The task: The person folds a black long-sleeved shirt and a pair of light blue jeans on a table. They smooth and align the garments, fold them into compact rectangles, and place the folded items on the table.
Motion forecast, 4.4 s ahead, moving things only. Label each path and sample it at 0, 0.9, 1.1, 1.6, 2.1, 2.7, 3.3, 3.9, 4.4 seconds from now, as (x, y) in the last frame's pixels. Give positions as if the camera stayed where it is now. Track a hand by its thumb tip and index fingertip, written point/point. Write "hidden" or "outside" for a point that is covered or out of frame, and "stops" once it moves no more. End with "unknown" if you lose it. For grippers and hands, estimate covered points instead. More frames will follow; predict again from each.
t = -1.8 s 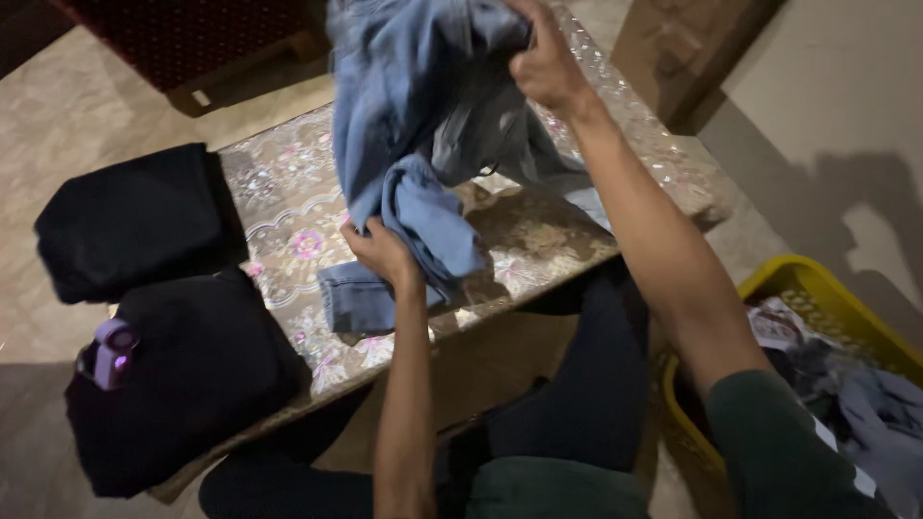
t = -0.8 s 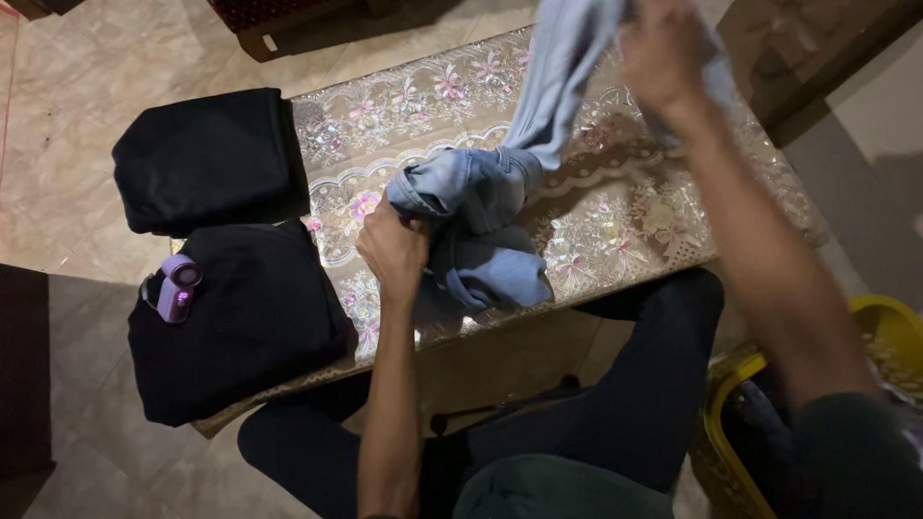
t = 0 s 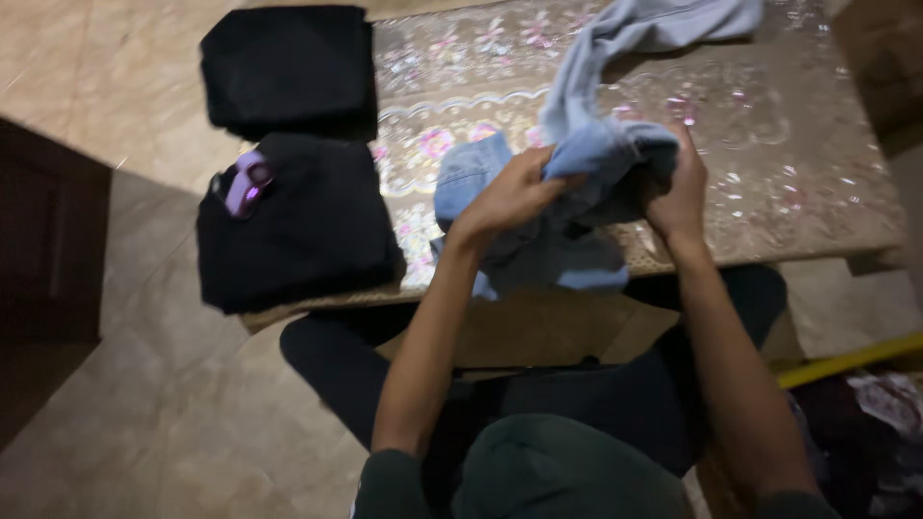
light blue jeans: (577, 170) (582, 196) (599, 201) (590, 170) (597, 213) (615, 219) (553, 185) (543, 198) (534, 185)
left hand: (582, 177)/(585, 166) (561, 122)/(554, 130) (612, 133)/(595, 134) (659, 230)/(662, 223) (706, 296)/(697, 286) (604, 146)/(585, 148) (473, 88)/(461, 89) (667, 224)/(643, 224) (568, 217)/(573, 226)
right hand: (637, 155)/(648, 128) (693, 168)/(712, 138) (667, 208)/(668, 194) (596, 190)/(600, 174) (598, 186)/(599, 173) (610, 219)/(608, 209) (861, 248)/(886, 245) (715, 269)/(720, 261) (662, 258)/(681, 246)

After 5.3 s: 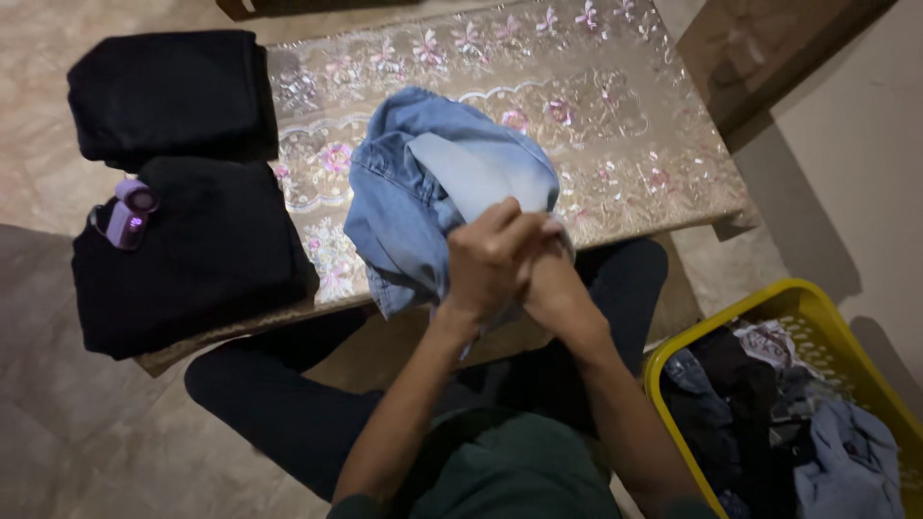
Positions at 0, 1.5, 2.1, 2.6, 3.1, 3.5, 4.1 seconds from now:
light blue jeans: (433, 187) (479, 193) (449, 102) (444, 142) (442, 153) (440, 157) (444, 161)
left hand: (550, 220)/(545, 210) (358, 62)/(352, 58) (502, 137)/(491, 135) (472, 202)/(497, 216) (497, 245)/(485, 228) (402, 231)/(426, 226) (468, 252)/(448, 258)
right hand: (511, 251)/(512, 232) (702, 213)/(699, 194) (631, 214)/(616, 205) (531, 225)/(537, 218) (545, 202)/(542, 216) (572, 193)/(550, 210) (557, 200)/(556, 216)

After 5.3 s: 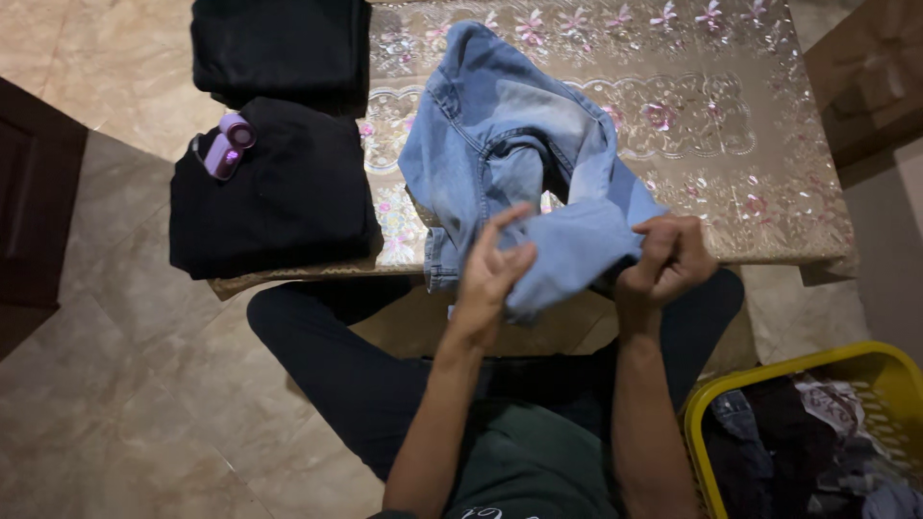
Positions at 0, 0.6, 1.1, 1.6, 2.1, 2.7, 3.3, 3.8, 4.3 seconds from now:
light blue jeans: (512, 159) (513, 147) (560, 148) (609, 170) (596, 210) (589, 179) (554, 195) (532, 126) (632, 173)
left hand: (531, 250)/(525, 206) (414, 167)/(387, 150) (526, 185)/(539, 172) (590, 263)/(604, 232) (574, 188)/(520, 207) (444, 90)/(436, 84) (469, 19)/(455, 11) (549, 105)/(530, 54) (462, 285)/(527, 283)
right hand: (671, 222)/(645, 236) (821, 142)/(805, 160) (717, 161)/(744, 144) (630, 139)/(653, 94) (722, 115)/(731, 98) (883, 86)/(854, 102) (683, 85)/(730, 23) outside outside

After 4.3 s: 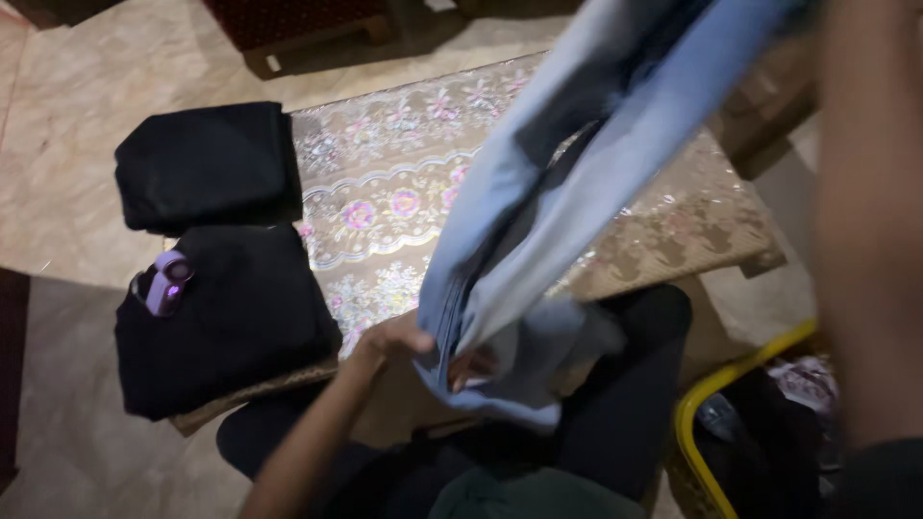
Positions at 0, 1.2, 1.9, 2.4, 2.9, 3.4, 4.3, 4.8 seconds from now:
light blue jeans: (555, 202) (553, 193) (542, 204) (542, 193) (558, 196) (547, 181) (543, 196) (549, 203)
left hand: (423, 348)/(488, 327) (514, 161)/(489, 140) (450, 109)/(445, 99) (376, 253)/(339, 216) unknown
right hand: (584, 7)/outside (682, 203)/(672, 183) (679, 92)/(685, 67) (626, 142)/(641, 103) (635, 144)/(642, 119) (639, 141)/(644, 118) (607, 178)/(614, 162) (601, 221)/(606, 222)

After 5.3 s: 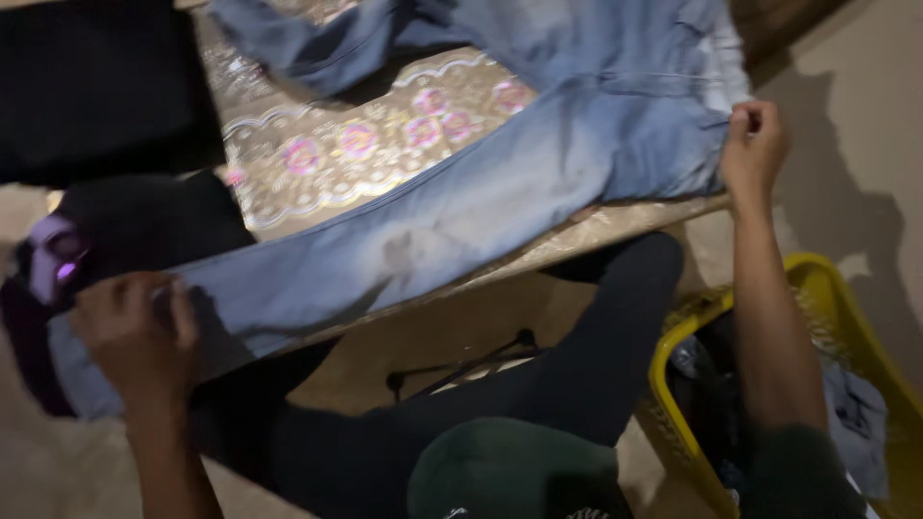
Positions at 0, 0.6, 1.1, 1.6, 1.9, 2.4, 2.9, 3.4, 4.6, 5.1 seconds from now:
light blue jeans: (512, 151) (501, 119) (500, 152) (488, 171) (476, 195) (473, 184) (465, 176) (503, 125) (488, 134) (457, 152)
left hand: (174, 294)/(163, 295) (307, 197)/(293, 208) (295, 213)/(260, 219) (210, 239)/(182, 226) (92, 294)/(45, 294) (66, 293)/(39, 305) (81, 310)/(43, 305) (426, 217)/(400, 186) (302, 12)/outside (298, 183)/(295, 144)
right hand: (740, 113)/(739, 113) (725, 134)/(726, 140) (724, 153)/(733, 159) (652, 145)/(669, 125) (521, 155)/(520, 134) (504, 132)/(509, 117) (489, 140)/(493, 104) (454, 181)/(457, 126) (701, 12)/outside (709, 115)/(713, 106)

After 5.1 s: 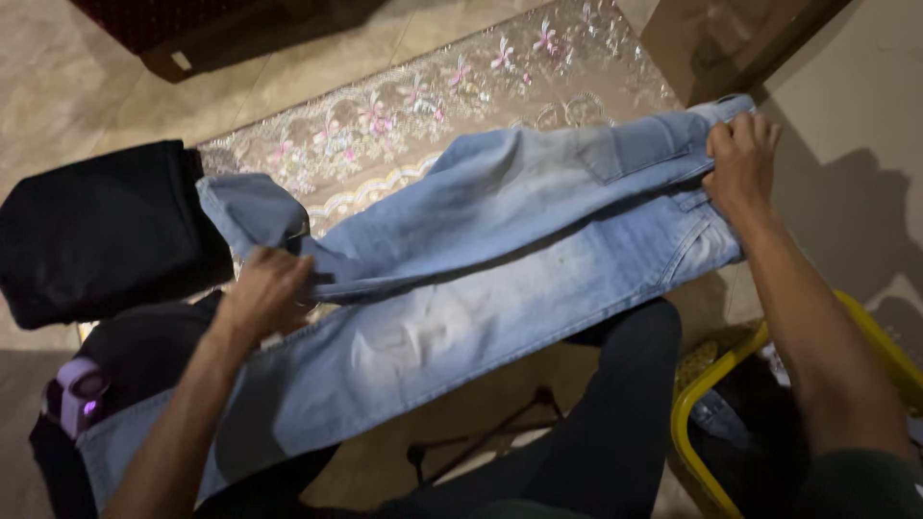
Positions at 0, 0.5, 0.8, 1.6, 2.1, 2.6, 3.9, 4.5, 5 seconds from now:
light blue jeans: (461, 245) (421, 262) (429, 330) (413, 346) (411, 295) (462, 286) (469, 292) (450, 318) (441, 327)
left hand: (313, 303)/(305, 268) (37, 367)/(46, 373) (123, 503)/(120, 503) (144, 499)/outside (409, 395)/(411, 381) (391, 350)/(402, 368) (466, 360)/(485, 361) (489, 365)/(508, 380) (347, 416)/(357, 416)
right hand: (714, 161)/(716, 155) (706, 192)/(710, 182) (662, 229)/(663, 193) (514, 343)/(499, 332) (691, 160)/(688, 167) (745, 116)/(752, 117) (750, 167)/(764, 168) (763, 193)/(817, 168) (580, 217)/(615, 166)

